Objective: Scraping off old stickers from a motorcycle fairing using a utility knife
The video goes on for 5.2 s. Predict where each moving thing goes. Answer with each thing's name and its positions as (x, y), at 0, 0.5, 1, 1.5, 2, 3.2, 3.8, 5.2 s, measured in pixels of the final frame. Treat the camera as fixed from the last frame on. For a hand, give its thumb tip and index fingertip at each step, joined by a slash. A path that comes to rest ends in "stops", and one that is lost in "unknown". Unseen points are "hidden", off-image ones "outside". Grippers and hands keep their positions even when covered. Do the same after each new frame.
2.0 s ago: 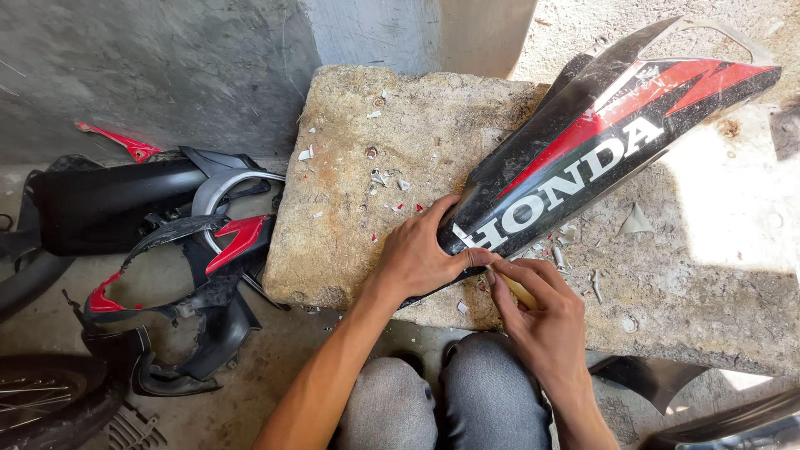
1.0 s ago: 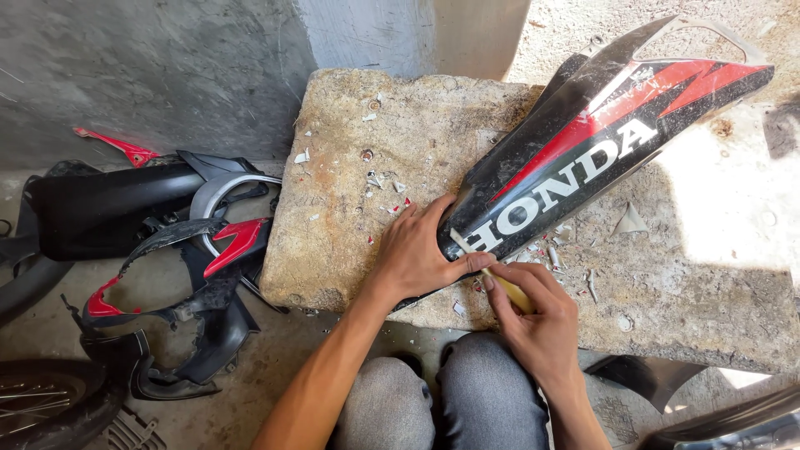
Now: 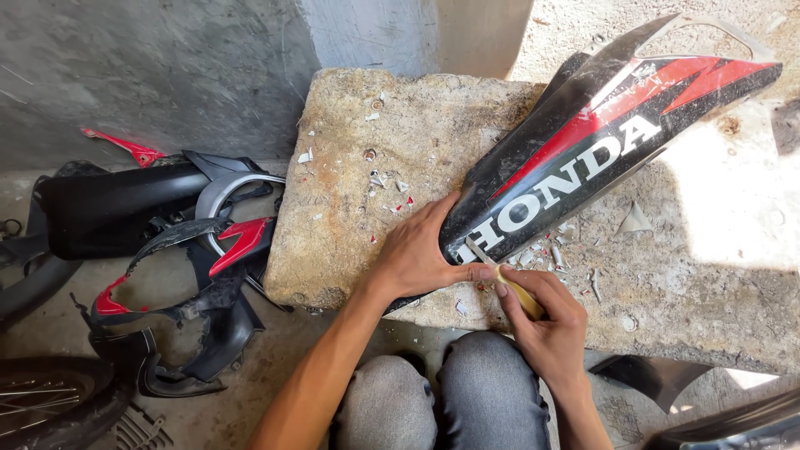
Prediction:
yellow utility knife: (512, 288) (498, 299) stops
right hand: (501, 291)/(504, 273) (488, 301)/(492, 285) (486, 306)/(489, 291) (487, 304)/(488, 287) (483, 301)/(486, 286) (487, 302)/(489, 286) (481, 301)/(484, 287) (480, 299)/(485, 285)

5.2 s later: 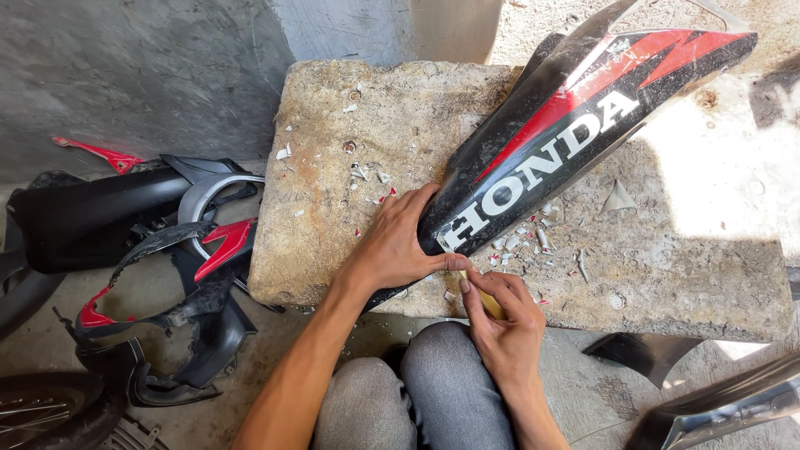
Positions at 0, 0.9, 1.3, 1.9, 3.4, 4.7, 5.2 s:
yellow utility knife: (479, 291) (481, 291) (503, 260) (480, 243) (482, 278) stops
right hand: (465, 289)/(470, 275) (469, 288)/(475, 279) (462, 264)/(480, 245) (464, 241)/(465, 245) (471, 278)/(475, 266) (468, 276)/(476, 272) (468, 276)/(477, 274)

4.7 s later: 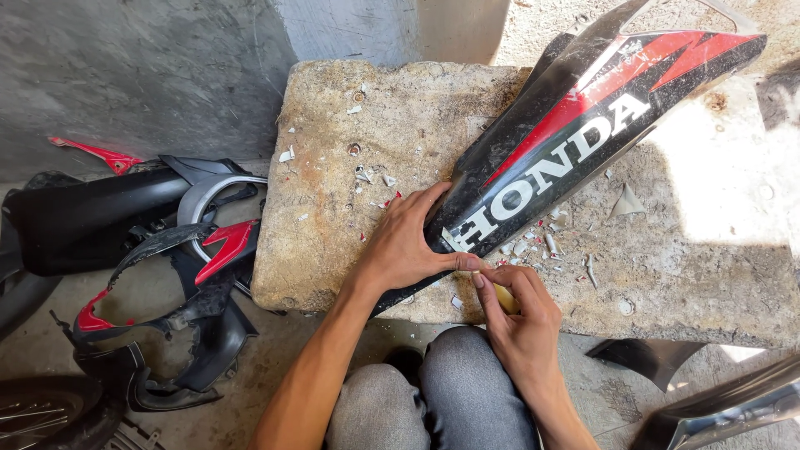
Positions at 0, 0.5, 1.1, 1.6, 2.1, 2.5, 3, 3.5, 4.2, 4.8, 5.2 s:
yellow utility knife: (494, 286) (493, 287) (523, 248) (468, 236) (523, 239) (517, 243) (466, 244) (502, 224) (458, 250) (470, 242) (461, 253)
right hand: (479, 282)/(486, 278) (478, 281)/(487, 279) (516, 258)/(507, 246) (467, 249)/(467, 237) (503, 227)/(496, 234) (485, 235)/(492, 219) (480, 254)/(475, 225) (491, 230)/(488, 212) (490, 240)/(482, 224) (490, 251)/(475, 223) (482, 245)/(475, 221)

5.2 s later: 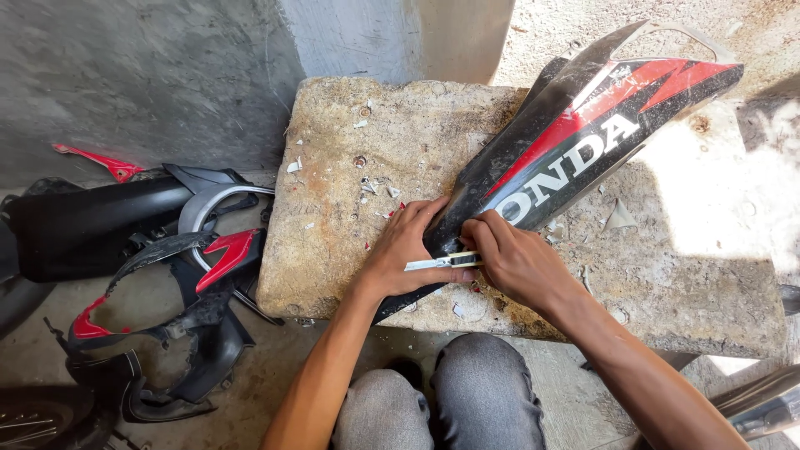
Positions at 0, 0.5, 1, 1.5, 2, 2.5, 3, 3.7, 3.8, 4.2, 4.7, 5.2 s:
black and red Honda fairing: (562, 150) (561, 152) (561, 151) (563, 150) (564, 151) (563, 152) (568, 145) (579, 141) (581, 143) (581, 141) (577, 148) (569, 154)
yellow utility knife: (459, 260) (492, 233) (451, 256) (455, 251) (457, 250) (535, 207) (535, 214) (537, 215) (537, 216) (537, 214) (453, 257) (414, 260)
left hand: (477, 282)/(446, 198) (476, 280)/(445, 202) (477, 285)/(447, 199) (473, 281)/(448, 199) (477, 282)/(449, 198) (479, 266)/(451, 195) (438, 235)/(445, 233) (439, 230)/(442, 230) (443, 221)/(448, 219) (455, 252)/(461, 246) (448, 245)/(454, 236) (415, 231)/(431, 224)
right hand: (478, 252)/(472, 229) (486, 237)/(479, 223) (482, 242)/(474, 240) (474, 251)/(471, 230) (482, 254)/(467, 240) (517, 209)/(515, 199) (496, 216)/(516, 188) (499, 218)/(519, 191) (501, 218)/(519, 190) (502, 217)/(520, 189) (451, 287)/(454, 225) (495, 248)/(482, 245)

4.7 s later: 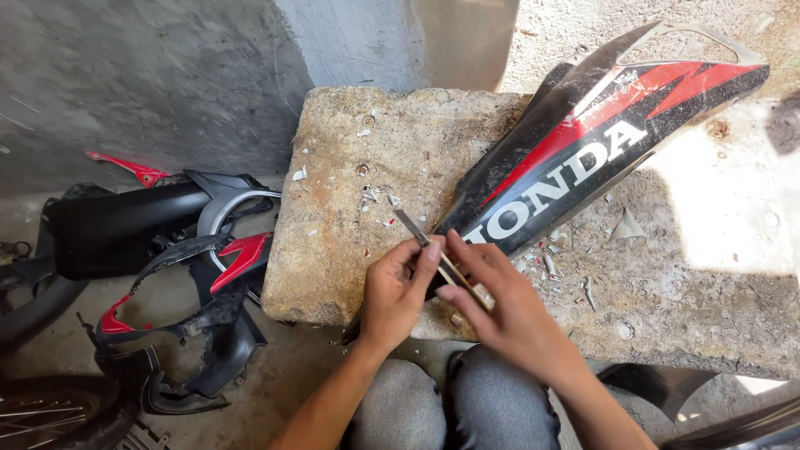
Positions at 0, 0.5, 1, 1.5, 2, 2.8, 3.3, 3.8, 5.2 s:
yellow utility knife: (445, 265) (408, 268) (405, 268) (403, 267) (405, 267) (407, 267) (408, 266) (429, 270) (504, 302)
left hand: (439, 254)/(447, 245) (409, 239)/(426, 232) (405, 241)/(422, 231) (404, 241)/(421, 232) (406, 243)/(422, 233) (409, 244)/(422, 233) (412, 244)/(424, 234) (428, 253)/(442, 236) (479, 310)/(435, 219)
right hand: (441, 295)/(446, 234) (492, 256)/(479, 254) (475, 245)/(485, 242) (477, 253)/(471, 238) (469, 249)/(473, 241) (465, 244)/(474, 247) (499, 235)/(494, 241) (460, 305)/(456, 277) (501, 313)/(505, 283)

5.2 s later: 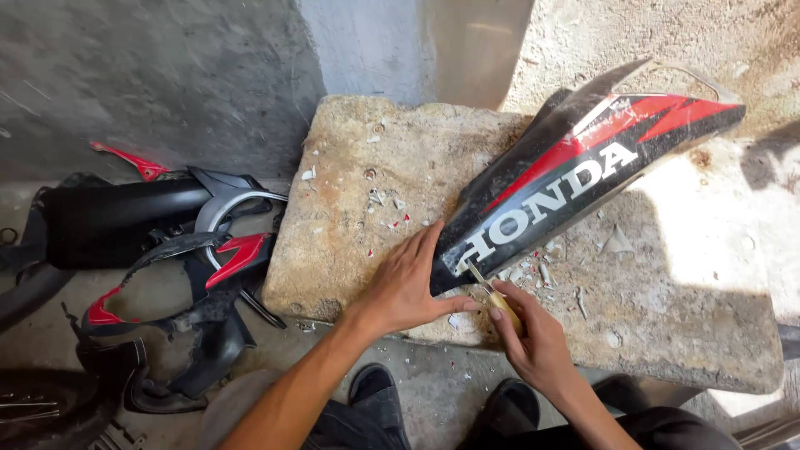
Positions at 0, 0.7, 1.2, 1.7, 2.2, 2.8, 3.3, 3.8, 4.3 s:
yellow utility knife: (499, 304) (484, 294) (482, 293) (487, 293) (489, 297) (494, 301) stops
left hand: (475, 309)/(437, 220) (463, 298)/(436, 216) (467, 302)/(437, 216) (480, 283)/(442, 219) (481, 289)/(443, 219) (482, 286)/(447, 220) stops
right hand: (495, 315)/(500, 285) (487, 310)/(475, 287) (486, 307)/(476, 286) (487, 302)/(485, 301) (488, 306)/(486, 305) (486, 304)/(483, 302) stops

